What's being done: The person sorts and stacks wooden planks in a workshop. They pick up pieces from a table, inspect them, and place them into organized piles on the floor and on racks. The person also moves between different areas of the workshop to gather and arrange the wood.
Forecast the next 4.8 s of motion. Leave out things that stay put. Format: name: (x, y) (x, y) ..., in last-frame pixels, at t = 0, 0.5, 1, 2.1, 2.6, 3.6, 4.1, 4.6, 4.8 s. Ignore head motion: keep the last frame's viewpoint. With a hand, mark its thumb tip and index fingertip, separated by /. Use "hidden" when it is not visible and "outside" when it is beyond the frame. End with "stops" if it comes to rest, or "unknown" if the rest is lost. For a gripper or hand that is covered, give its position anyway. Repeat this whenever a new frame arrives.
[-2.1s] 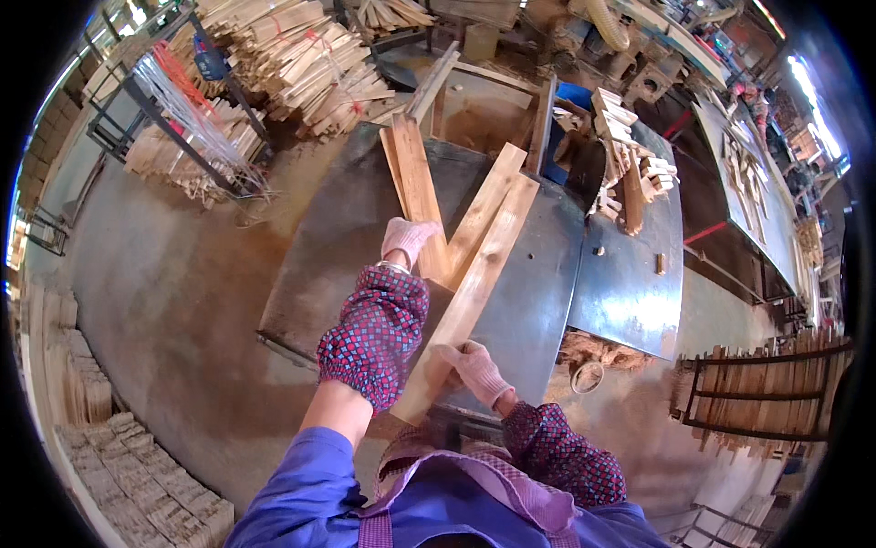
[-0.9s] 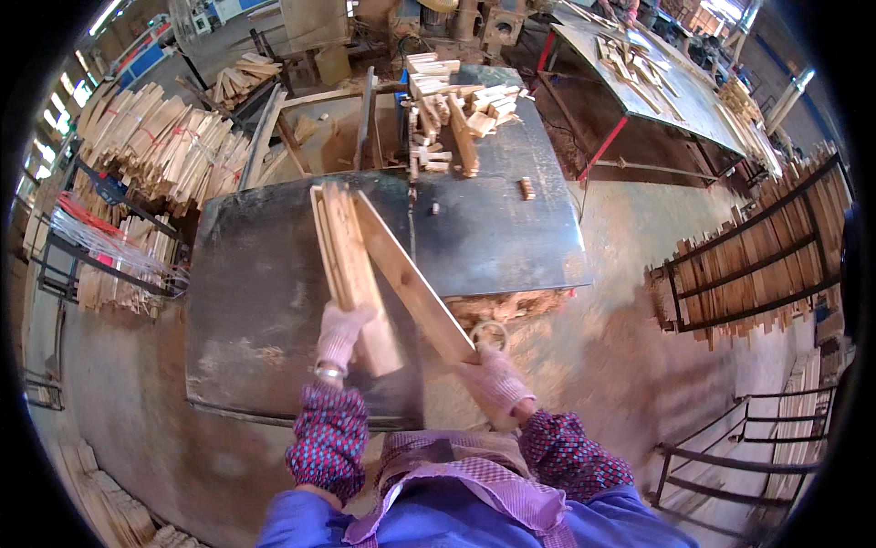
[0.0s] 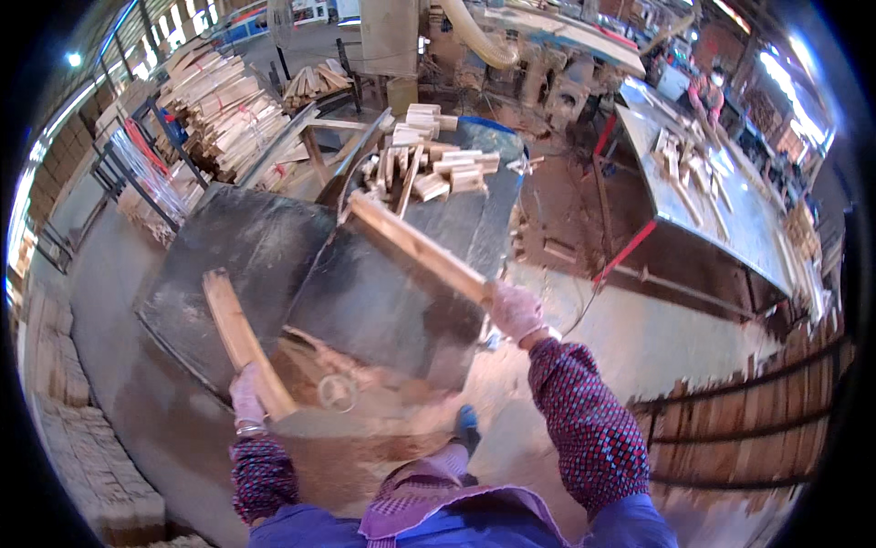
long wooden plank: (438, 260) (463, 210) (510, 110) (433, 213) (508, 130) (539, 157) (269, 404) (168, 465) (147, 453)
bunch of short wooden planks: (244, 347) (274, 410) (365, 494) (530, 508) (553, 515) (479, 525) (309, 538) (203, 515) (159, 469)
pile of wood offcuts: (435, 159) (435, 159) (515, 113) (512, 122) hidden hidden hidden hidden hidden
few small wood scraps: (367, 178) (367, 178) (367, 178) (367, 178) (444, 93) hidden hidden hidden hidden
left hand: (252, 364)/(254, 362) (285, 420)/(293, 414) (401, 480)/(401, 479) (524, 514)/(518, 500) (539, 519)/(533, 508) (487, 516)/(486, 505) (347, 546)/(344, 537) (224, 524)/(229, 521) (179, 482)/(189, 472)
right hand: (485, 300)/(492, 290) (517, 230)/(522, 222) (531, 135)/(535, 137) (486, 214)/(488, 206) (534, 150)/(540, 152) (554, 183)/(557, 190) (329, 426)/(319, 453) (205, 488)/(208, 497) (178, 480)/(194, 470)

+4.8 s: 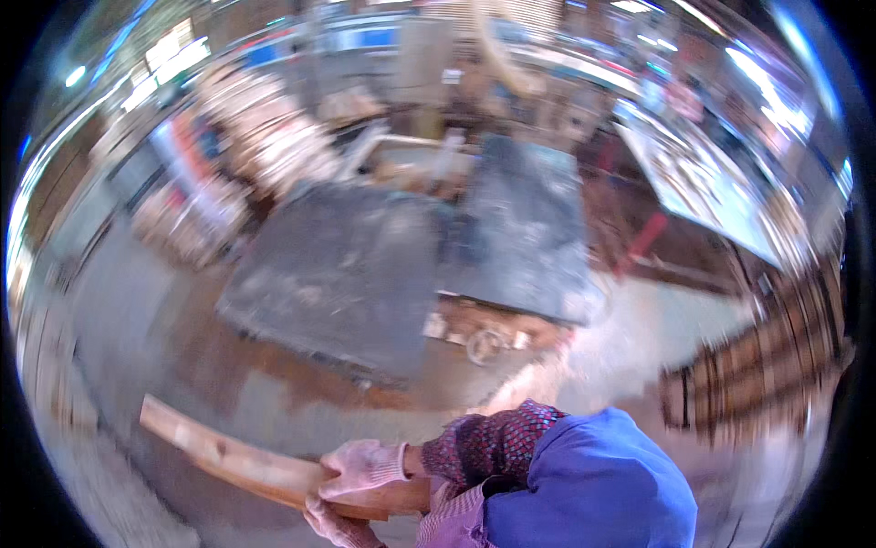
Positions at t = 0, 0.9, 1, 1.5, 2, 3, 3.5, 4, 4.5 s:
long wooden plank: (267, 469) (552, 334) (598, 318) (698, 257) (731, 264) (762, 228) (779, 257) (795, 277) (805, 287)
bunch of short wooden planks: (274, 489) (522, 346) (571, 332) (710, 266) (739, 268) (766, 236) (782, 263) (798, 281) (809, 289)
left hand: (311, 497)/(315, 485) (523, 457)/(499, 402) (578, 445)/(540, 384) (698, 316)/(680, 305) (735, 277)/(728, 292) (761, 232)/(759, 243) (779, 259)/(777, 264) (776, 263)/(774, 265) (783, 258)/(780, 259)
right hand: (329, 490)/(339, 475) (544, 436)/(523, 397) (593, 425)/(575, 381) (707, 346)/(730, 312) (743, 305)/(749, 300) (763, 250)/(769, 258) (775, 264)/(778, 275) (791, 280)/(793, 290) (805, 288)/(805, 297)

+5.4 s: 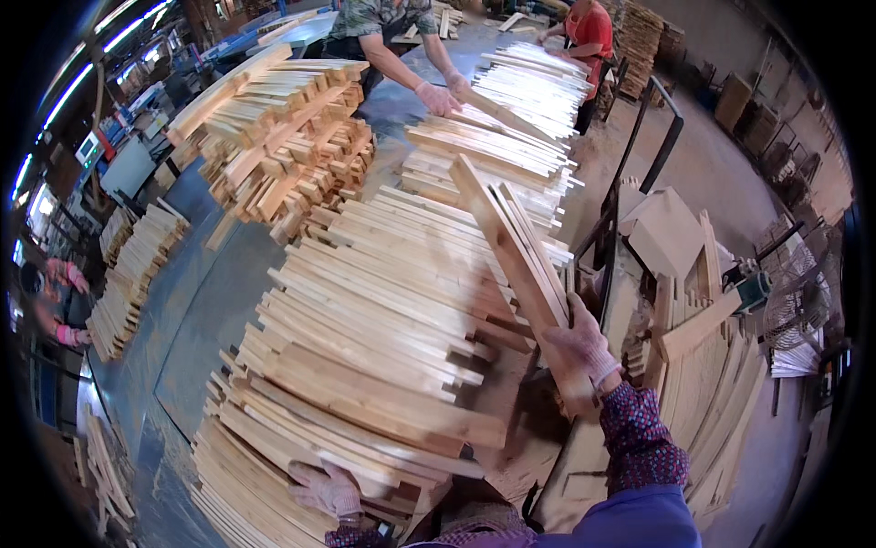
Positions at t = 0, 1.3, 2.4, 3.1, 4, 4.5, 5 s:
long wooden plank: (523, 285) (515, 184) (486, 141) (489, 138) (479, 140) (452, 174) (457, 176)
bunch of short wooden planks: (541, 267) (524, 174) (494, 132) (496, 129) (490, 133) (470, 163) (475, 168)
left hand: (325, 462)/(289, 466) (315, 476)/(287, 477) (488, 190)/(452, 197) (480, 190)/(468, 195) (485, 191)/(483, 189) (484, 180)/(460, 198) (504, 192)/(476, 200)
right hand: (547, 334)/(568, 293) (538, 218)/(547, 195) (527, 175)/(528, 146) (534, 172)/(532, 144) (534, 179)/(528, 147) (507, 202)/(506, 175) (512, 174)/(521, 160)

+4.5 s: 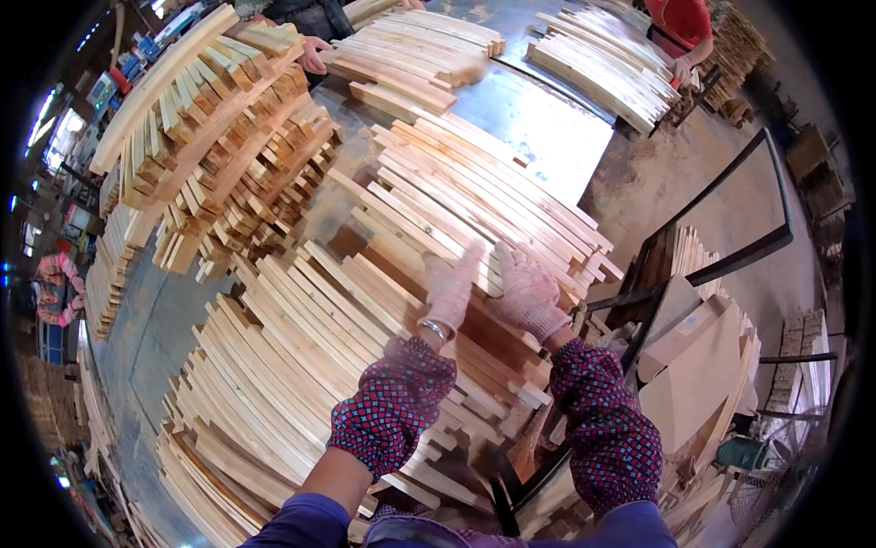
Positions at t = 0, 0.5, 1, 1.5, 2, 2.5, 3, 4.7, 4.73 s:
long wooden plank: (418, 236) (424, 241) (424, 241) (424, 241) (424, 241) (424, 241) (424, 241) (396, 240) (399, 242)
left hand: (470, 246)/(436, 254) (492, 278)/(457, 264) (477, 254)/(418, 253) (462, 249)/(425, 252) (466, 258)/(424, 260) (408, 366)/(367, 331) (376, 429)/(345, 391) (488, 291)/(453, 275) (491, 303)/(455, 283)
right hand: (489, 301)/(507, 248) (512, 256)/(539, 228) (517, 172)/(537, 184) (512, 188)/(536, 201) (518, 193)/(539, 189) (516, 340)/(528, 314) (497, 366)/(504, 345) (490, 296)/(482, 289) (493, 293)/(487, 285)

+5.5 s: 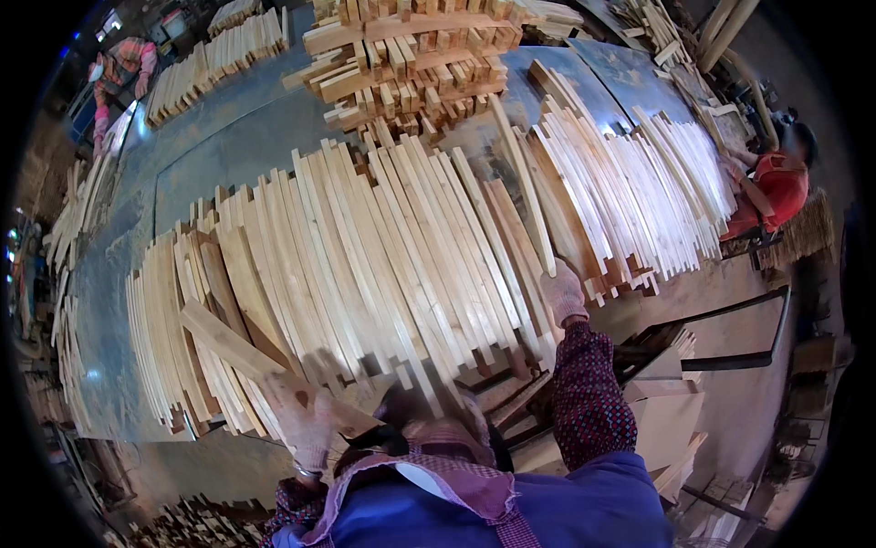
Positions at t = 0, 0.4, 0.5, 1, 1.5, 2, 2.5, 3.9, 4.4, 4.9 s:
long wooden plank: (526, 185) (549, 183) (552, 189) (552, 189) (552, 189) hidden hidden hidden hidden hidden
flat wide wooden slat: (267, 370) (274, 377) (276, 373) (279, 304) (275, 321) (275, 321) hidden hidden hidden hidden
left hand: (319, 393)/(271, 373) (313, 381)/(260, 374) (313, 377)/(262, 371) (317, 317)/(260, 303) (231, 373)/(200, 361) (244, 466)/(233, 469) (286, 482)/(285, 477) (170, 520)/(177, 522) (200, 508)/(201, 507) (126, 477)/(131, 478)
right hand: (547, 270)/(552, 260) (582, 260)/(593, 246) (588, 256)/(603, 239) (544, 247)/(566, 220) (336, 353)/(349, 316) (338, 339)/(347, 306) (330, 338)/(350, 297) (139, 433)/(128, 421) (143, 422)/(132, 410) (127, 425)/(127, 419)

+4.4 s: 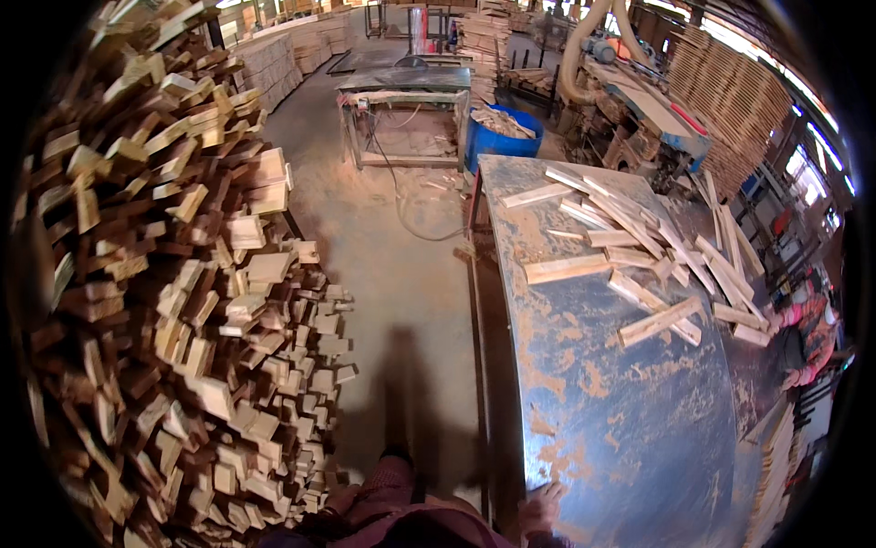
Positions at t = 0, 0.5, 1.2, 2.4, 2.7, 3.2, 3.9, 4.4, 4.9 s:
left hand: (358, 493)/(358, 486) (410, 289)/(405, 293) (327, 254)/(326, 259) (266, 153)/(265, 156) (273, 106)/(272, 109) (296, 93)/(295, 95) (332, 51)/(332, 53) (332, 63)/(330, 65) (373, 35)/(373, 37)
right hand: (527, 498)/(552, 485) (526, 434)/(533, 431) (386, 163)/(392, 166) (303, 112)/(308, 117) (315, 99)/(320, 104) (332, 77)/(334, 82) (351, 68)/(352, 72) (368, 45)/(369, 49) (383, 51)/(385, 53)

